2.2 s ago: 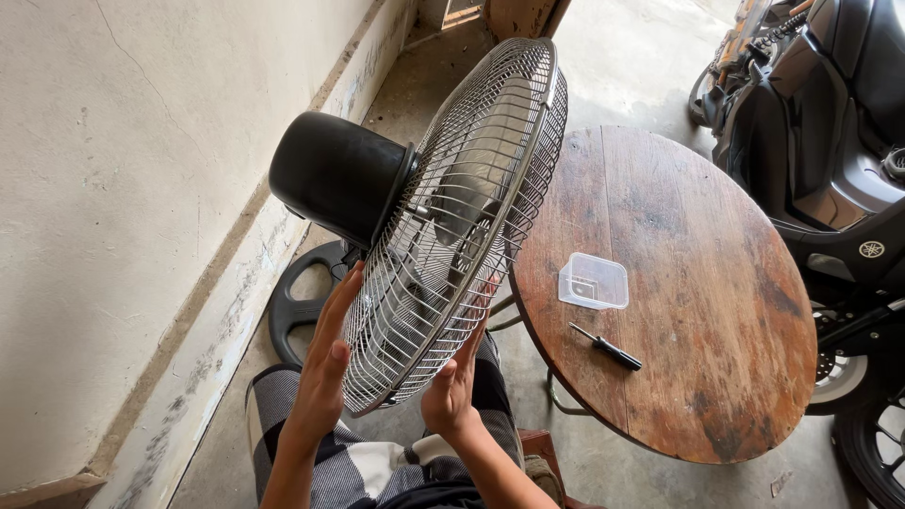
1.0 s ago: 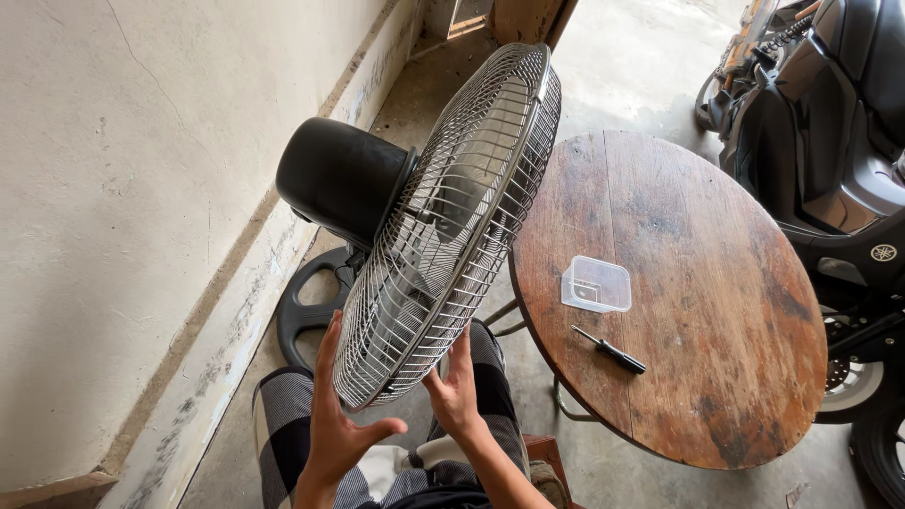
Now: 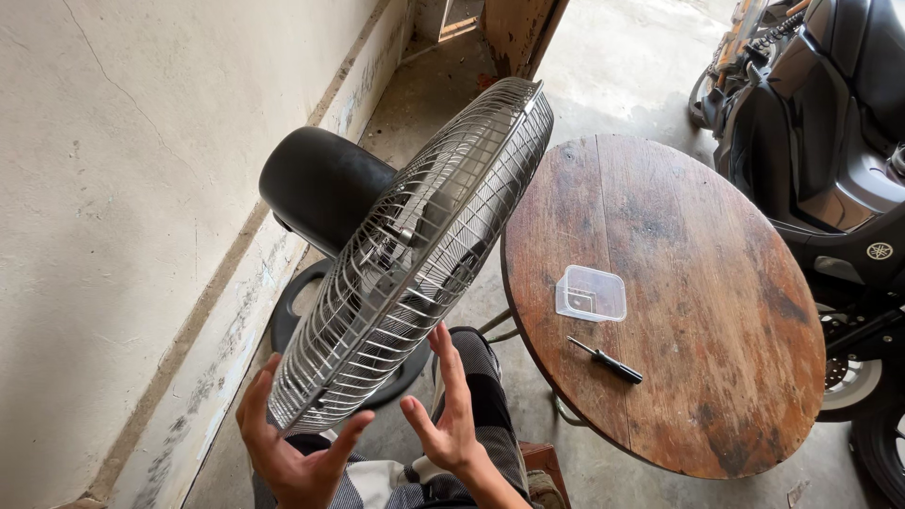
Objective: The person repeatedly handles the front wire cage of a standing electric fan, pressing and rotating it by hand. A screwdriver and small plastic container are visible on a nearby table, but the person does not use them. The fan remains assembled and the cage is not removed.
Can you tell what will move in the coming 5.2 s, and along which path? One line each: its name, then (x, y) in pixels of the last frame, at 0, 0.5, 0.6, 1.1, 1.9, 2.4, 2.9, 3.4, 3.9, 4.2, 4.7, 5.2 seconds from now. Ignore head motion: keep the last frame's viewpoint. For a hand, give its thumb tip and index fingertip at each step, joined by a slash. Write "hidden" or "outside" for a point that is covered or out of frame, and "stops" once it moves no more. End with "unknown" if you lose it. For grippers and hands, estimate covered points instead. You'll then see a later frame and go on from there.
standing electric fan with wire cage: (403, 243) (389, 249) (384, 254) (361, 259) (352, 255) (342, 256) (330, 262) (328, 261) (318, 258) stops
left hand: (366, 418)/(267, 381) (329, 406)/(226, 371) (317, 406)/(213, 371) (254, 400)/(144, 391) (326, 360)/(207, 343) (300, 359)/(164, 337) (260, 362)/(109, 337) (242, 356)/(104, 342) (415, 370)/(375, 324) (438, 363)/(396, 306) (402, 354)/(374, 310) (378, 359)/(341, 314)
right hand: (402, 400)/(444, 326) (419, 361)/(469, 307) (423, 349)/(479, 300) (403, 341)/(462, 294) (401, 355)/(430, 316) (436, 330)/(465, 300) (467, 327)/(501, 302) (495, 325)/(536, 298) (481, 347)/(521, 312) (471, 364)/(511, 324) (503, 335)/(536, 303) (509, 343)/(533, 312)

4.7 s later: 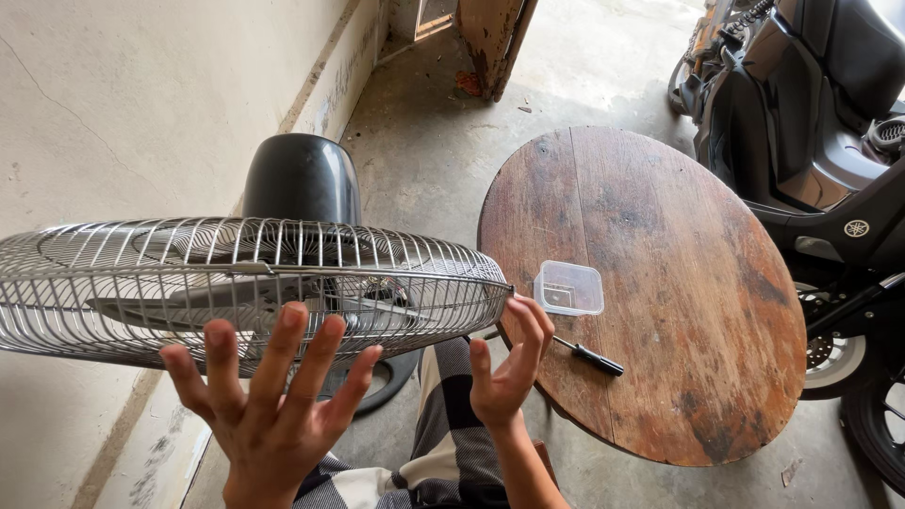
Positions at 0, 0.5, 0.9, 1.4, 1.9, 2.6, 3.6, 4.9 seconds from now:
standing electric fan with wire cage: (273, 276) (271, 274) (267, 273) (259, 273) (258, 269) (268, 273) (248, 276) (258, 259)
left hand: (370, 366)/(334, 323) (344, 373)/(299, 329) (357, 381)/(285, 341) (377, 382)/(296, 355) (386, 376)/(306, 351) (328, 367)/(252, 341) (342, 265)/(324, 226) (314, 295)/(311, 245)
right hand: (476, 339)/(510, 304) (481, 347)/(506, 314) (476, 362)/(499, 318) (464, 375)/(492, 318) (454, 376)/(495, 315) (482, 349)/(515, 296) (381, 299)/(353, 219) (449, 354)/(416, 312)

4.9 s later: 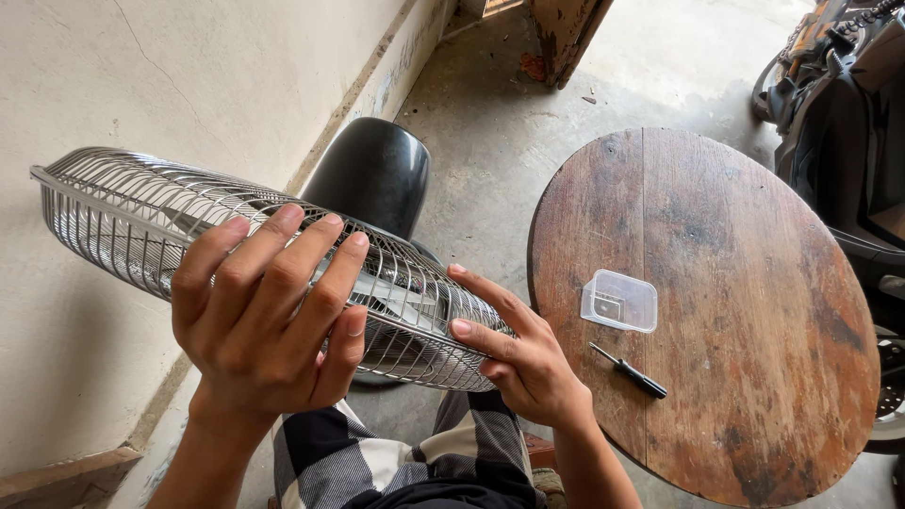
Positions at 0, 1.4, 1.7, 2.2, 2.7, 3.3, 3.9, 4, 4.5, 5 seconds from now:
standing electric fan with wire cage: (300, 254) (317, 252) (320, 249) (317, 250) (296, 262) (290, 256) (281, 254) (287, 262) (318, 276) (318, 276)
left hand: (353, 301)/(355, 244) (451, 365)/(446, 339) (457, 355)/(460, 334) (462, 354)/(459, 333) (467, 354)/(461, 325) (477, 388)/(489, 346) (472, 389)/(477, 356) (471, 386)/(475, 359) (491, 389)/(494, 361) (479, 407)/(482, 370)
right hand: (483, 373)/(455, 326) (503, 362)/(502, 336) (503, 359)/(511, 346) (504, 359)/(513, 347) (505, 373)/(521, 347) (509, 378)/(522, 356) (508, 408)/(522, 351) (536, 407)/(532, 334) (517, 343)/(463, 280) (532, 357)/(488, 300)

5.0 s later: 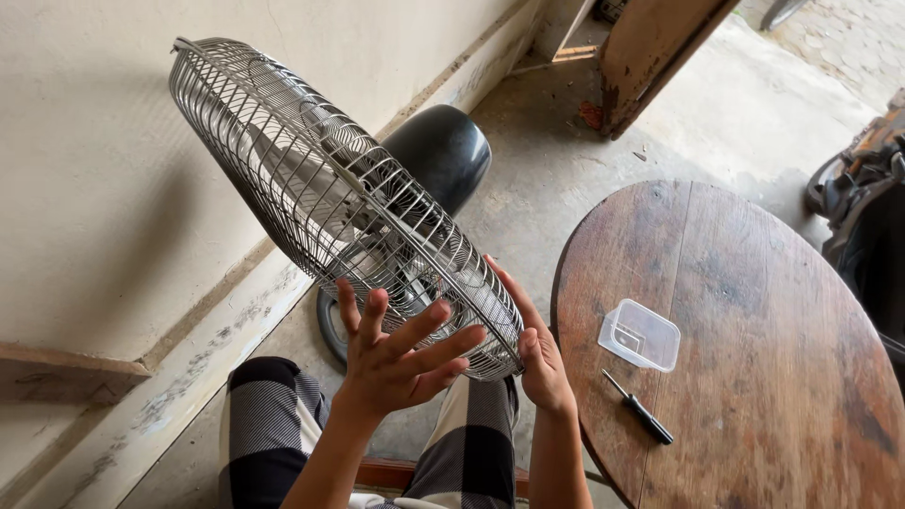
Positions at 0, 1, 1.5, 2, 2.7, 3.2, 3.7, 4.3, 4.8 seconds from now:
standing electric fan with wire cage: (353, 208) (338, 188) (342, 185) (340, 179) (337, 176) (336, 176) (339, 174) (343, 192) (335, 199)
left hand: (468, 367)/(480, 331) (481, 363)/(495, 336) (489, 353)/(509, 335) (488, 355)/(504, 337) (487, 353)/(501, 332) (481, 358)/(499, 332) (481, 362)/(499, 338) (472, 378)/(488, 352) (377, 259)/(380, 193)
right hand: (529, 332)/(500, 277) (517, 357)/(518, 301) (499, 366)/(524, 345) (501, 362)/(522, 347) (512, 365)/(533, 352) (504, 360)/(524, 346) (506, 355)/(520, 346) (498, 368)/(520, 356) (439, 335)/(493, 259)

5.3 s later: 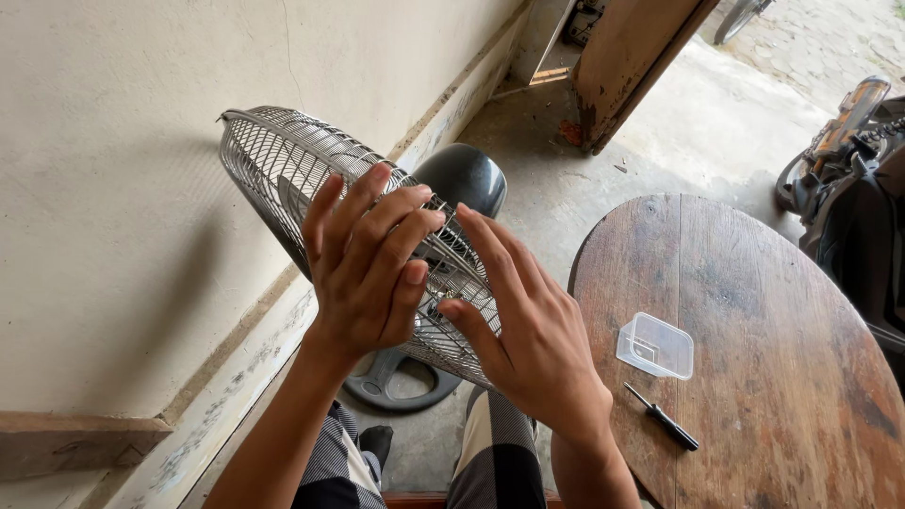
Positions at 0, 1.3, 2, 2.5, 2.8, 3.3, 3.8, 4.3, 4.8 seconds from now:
standing electric fan with wire cage: (379, 233) (398, 247) (399, 249) (402, 248) (398, 245) (390, 242) (395, 244) (386, 228) (371, 231)
left hand: (413, 260)/(434, 215) (410, 277)/(429, 231) (406, 280)/(425, 235) (408, 279)/(424, 233) (402, 279)/(416, 230) (393, 277)/(407, 224) (392, 290)/(402, 216) (439, 351)/(391, 303) (456, 371)/(406, 334)
right hand: (442, 297)/(472, 209) (524, 349)/(508, 303) (528, 362)/(515, 325) (535, 374)/(531, 339) (530, 378)/(530, 344) (529, 386)/(537, 352) (527, 391)/(546, 349) (528, 387)/(559, 338) (525, 391)/(561, 338)

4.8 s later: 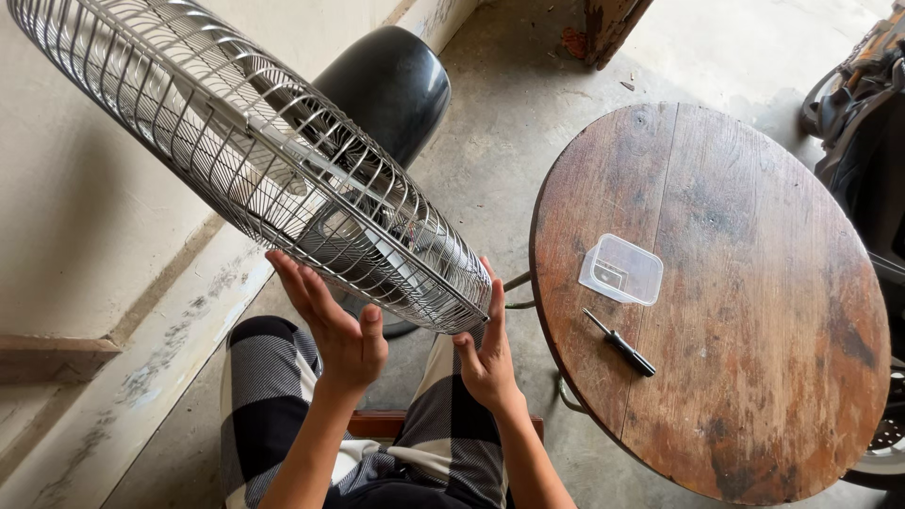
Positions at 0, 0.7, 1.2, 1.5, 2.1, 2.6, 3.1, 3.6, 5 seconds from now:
standing electric fan with wire cage: (271, 148) (278, 161) (286, 154) (286, 151) (282, 151) (282, 158) (276, 166) (187, 149) (221, 123)
left hand: (369, 312)/(303, 268) (388, 313)/(330, 285) (393, 317)/(335, 282) (387, 316)/(337, 279) (390, 322)/(349, 287) (387, 337)/(346, 295) (301, 302)/(211, 255) (189, 177)/(80, 50) (187, 75)/(208, 23)
right hand: (455, 335)/(500, 278) (431, 327)/(475, 269) (432, 318)/(464, 272) (427, 327)/(471, 261) (438, 323)/(493, 256) (437, 330)/(490, 266) (490, 332)/(515, 264) (307, 321)/(362, 183) (398, 277)/(434, 201)

